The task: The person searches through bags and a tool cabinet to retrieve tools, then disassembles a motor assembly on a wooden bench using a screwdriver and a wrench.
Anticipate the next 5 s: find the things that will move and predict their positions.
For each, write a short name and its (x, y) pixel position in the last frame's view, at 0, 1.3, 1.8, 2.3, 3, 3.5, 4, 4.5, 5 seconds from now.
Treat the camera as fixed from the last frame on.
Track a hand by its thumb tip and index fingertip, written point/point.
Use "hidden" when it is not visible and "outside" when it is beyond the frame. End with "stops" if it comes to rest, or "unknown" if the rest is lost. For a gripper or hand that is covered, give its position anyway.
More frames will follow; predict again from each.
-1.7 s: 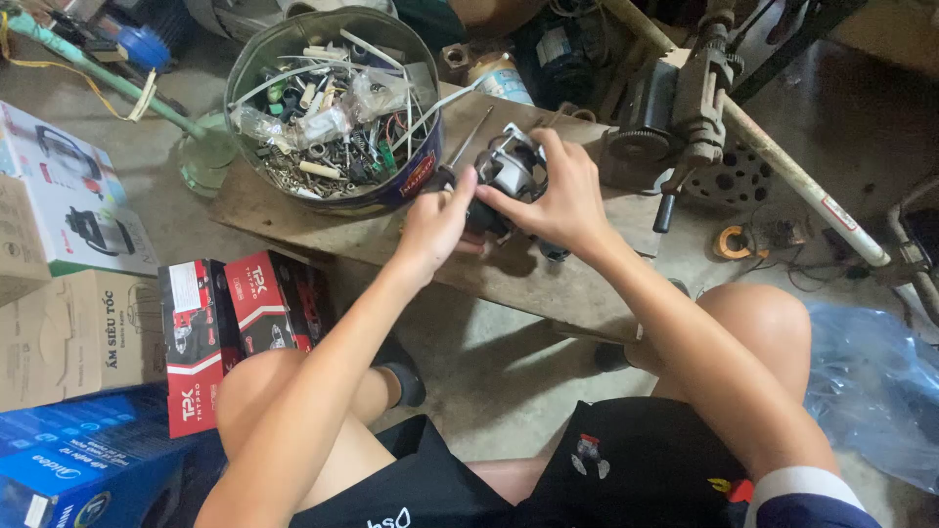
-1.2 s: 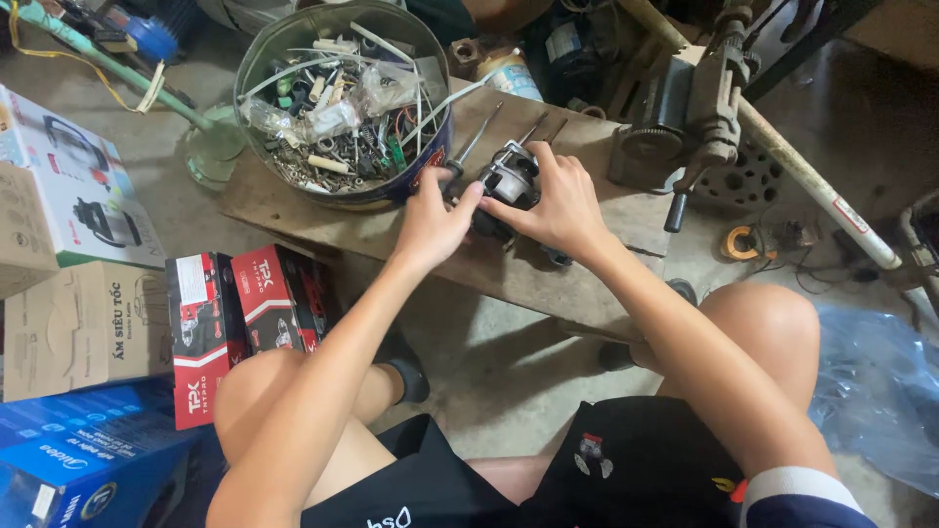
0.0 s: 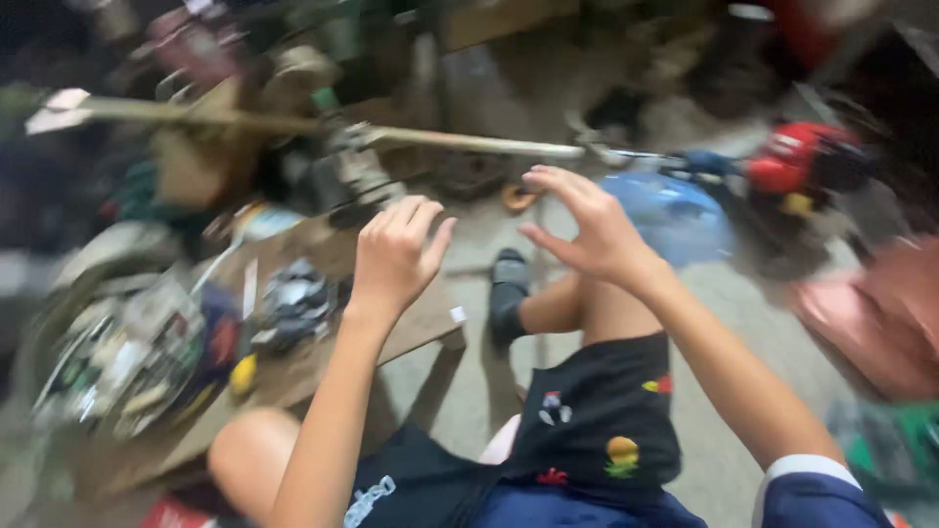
blue plastic bag of tools: (672, 217) (647, 221) (630, 240) (627, 236) (639, 239) stops
left hand: (449, 226)/(436, 214) (629, 244)/(631, 227) (628, 193)/(631, 179) (580, 276)/(561, 277) (618, 216)/(625, 168) (630, 233)/(630, 206) (636, 162)/(662, 81) outside outside
right hand: (527, 229)/(531, 178) (646, 261)/(680, 230) (622, 326)/(628, 319) (649, 255)/(653, 258) (665, 247)/(707, 217) (684, 273)/(699, 241) (694, 183)/(717, 132) outside outside

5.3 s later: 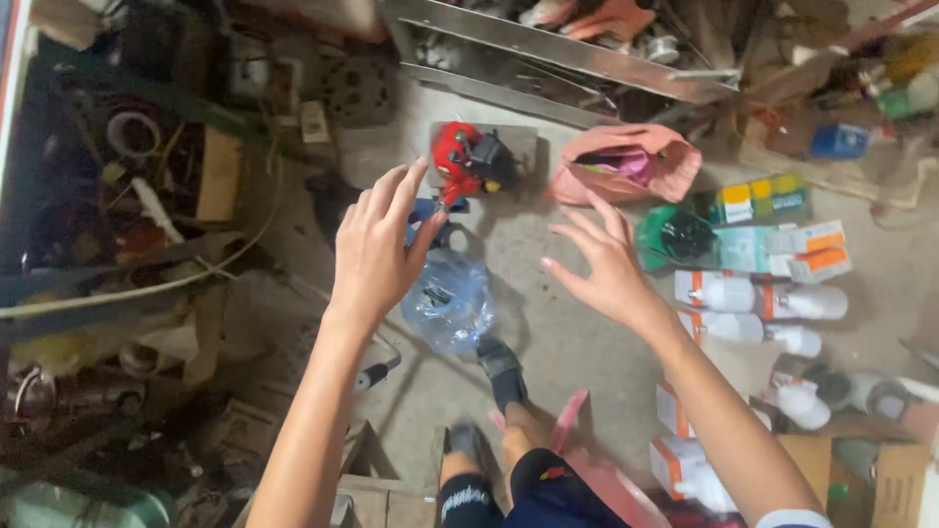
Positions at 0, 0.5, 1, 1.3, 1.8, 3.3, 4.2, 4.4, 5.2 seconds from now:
left hand: (439, 220)/(417, 161) (512, 156)/(517, 92) (551, 109)/(550, 53) (578, 114)/(578, 63) (550, 136)/(550, 96) (525, 138)/(525, 125) (533, 61)/(534, 39) (559, 68)/(564, 41) (566, 10)/outside
right hand: (546, 268)/(551, 232) (615, 227)/(628, 195) (632, 162)/(640, 134) (661, 146)/(667, 120) (614, 149)/(619, 126) (530, 153)/(534, 142) (583, 68)/(594, 44) (581, 57)/(592, 47) (586, 60)/(621, 1)

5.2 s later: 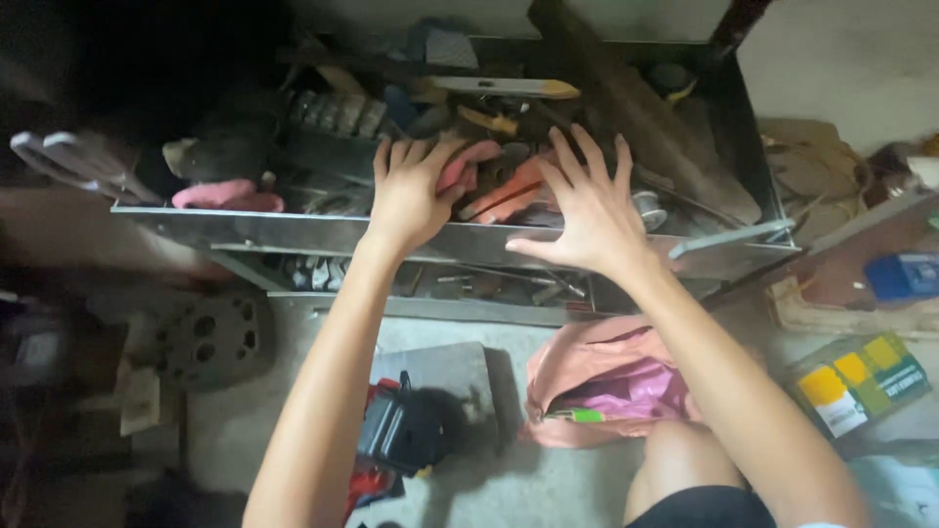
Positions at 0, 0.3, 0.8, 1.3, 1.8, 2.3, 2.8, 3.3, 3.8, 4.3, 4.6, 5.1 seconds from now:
beige and pink work glove: (464, 166) (343, 61) (343, 122) (377, 112) (324, 114) (333, 71) (325, 78) (321, 100) stops
left hand: (461, 184)/(460, 134) (352, 61)/(357, 52) (456, 190)/(472, 127) (445, 204)/(464, 142) (384, 205)/(408, 145) (387, 142)/(371, 64) (333, 121)/(330, 109) (264, 192)/(273, 193) (363, 156)/(361, 145) (433, 148)/(410, 154) (430, 153)/(414, 161) (463, 112)/(454, 77)

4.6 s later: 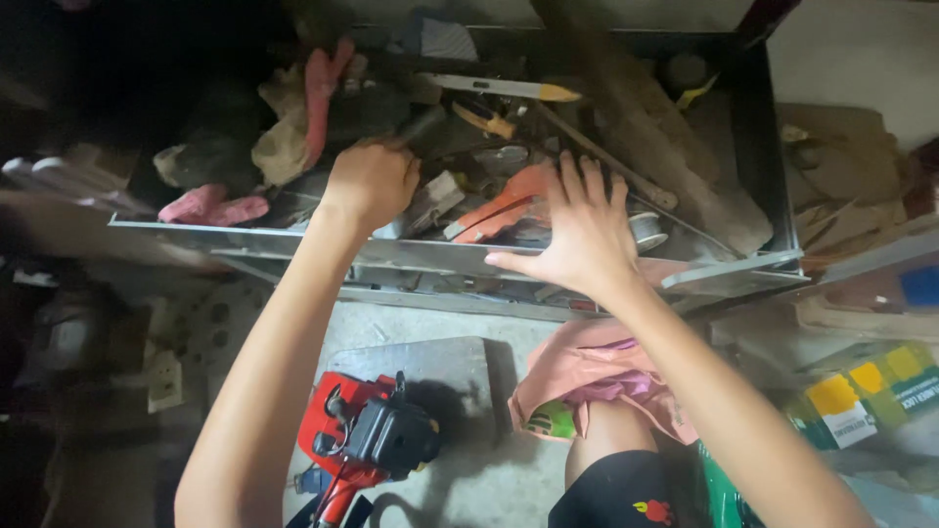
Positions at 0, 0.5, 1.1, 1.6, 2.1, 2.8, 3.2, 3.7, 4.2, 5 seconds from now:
long orange tool: (502, 205) (502, 205) (500, 172) (455, 129) (450, 122) (450, 122) (450, 122) (450, 122) hidden hidden
hammer with gray block head: (425, 202) (425, 202) hidden hidden hidden (449, 182) (429, 196) (429, 196) hidden hidden
steel socket wrench with crossbar: hidden hidden hidden hidden hidden hidden hidden hidden (564, 326) (582, 307)
left hand: (419, 163)/(404, 170) (451, 120)/(439, 84) (500, 201)/(480, 171) (468, 153)/(475, 129) (448, 198)/(452, 160) (453, 180)/(435, 173) (562, 183)/(552, 137) (555, 179)/(538, 169) (487, 362)/(481, 339) (507, 423)/(505, 392)
right hand: (494, 262)/(552, 162) (494, 265)/(538, 176) (491, 268)/(544, 141) (494, 261)/(562, 177) (501, 266)/(548, 200) (505, 270)/(553, 191) (503, 266)/(556, 180) (511, 256)/(550, 190) (508, 374)/(516, 337) (562, 328)/(579, 317)

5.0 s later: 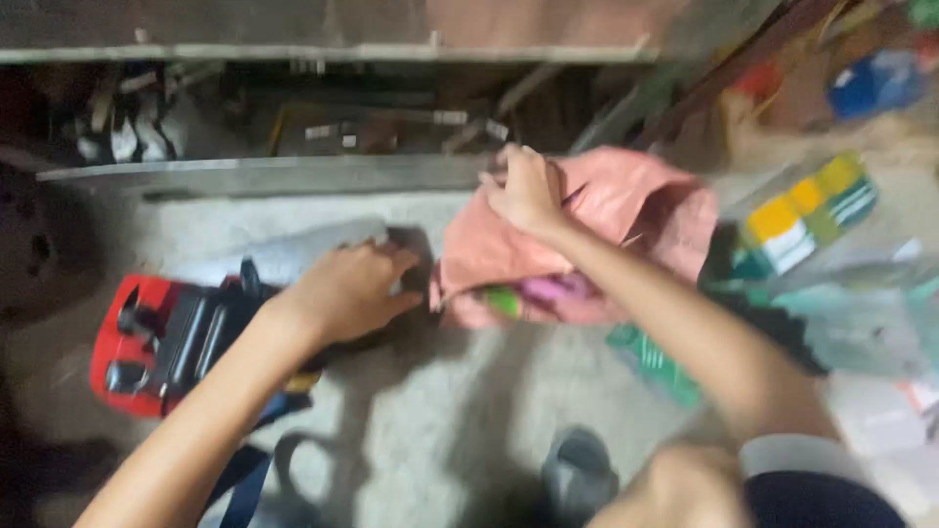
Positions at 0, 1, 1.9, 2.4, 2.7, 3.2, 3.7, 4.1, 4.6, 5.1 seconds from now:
left hand: (417, 303)/(411, 266) (472, 173)/(466, 142) (466, 177)/(459, 134) (442, 185)/(437, 158) (445, 202)/(437, 181) (445, 196)/(445, 164) (399, 221)/(393, 187) (333, 203)/(328, 186) (363, 87)/(354, 74) (368, 97)/(366, 86)
right hand: (479, 183)/(500, 170) (507, 144)/(523, 158) (503, 192)/(512, 186) (512, 177)/(515, 175) (503, 182)/(515, 162) (497, 185)/(502, 164) (441, 201)/(438, 162) (395, 175)/(394, 133) (395, 202)/(379, 110) (397, 217)/(380, 119)

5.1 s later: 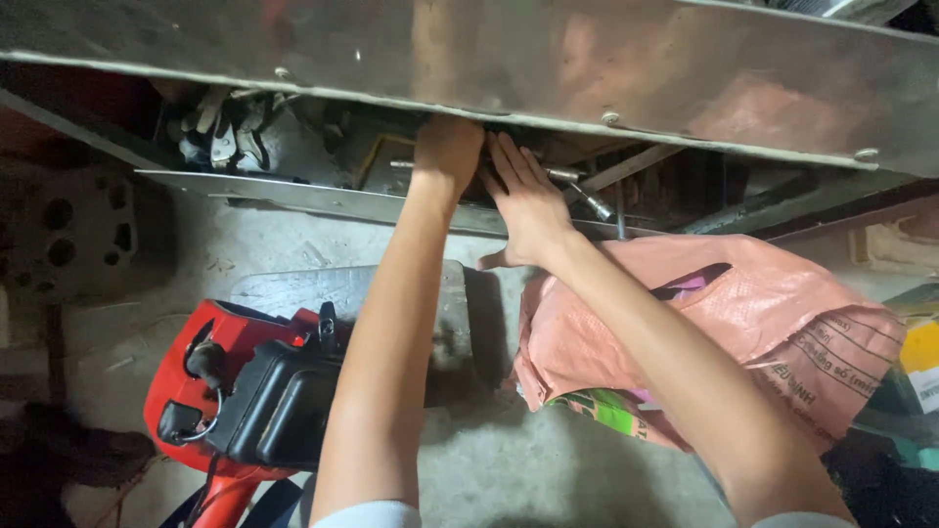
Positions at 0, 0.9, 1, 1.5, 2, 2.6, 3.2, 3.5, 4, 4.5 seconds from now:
large open-end wrench: hidden hidden hidden (433, 155) (265, 218) hidden hidden hidden hidden hidden
left hand: (469, 135)/(468, 123) (443, 103)/(442, 89) (447, 100)/(446, 91) (400, 101)/(399, 87) (93, 134)/(148, 163) unknown
right hand: (482, 270)/(485, 164) (477, 267)/(481, 158) (475, 267)/(482, 156) (467, 210)/(486, 109) (349, 241)/(358, 220) unknown

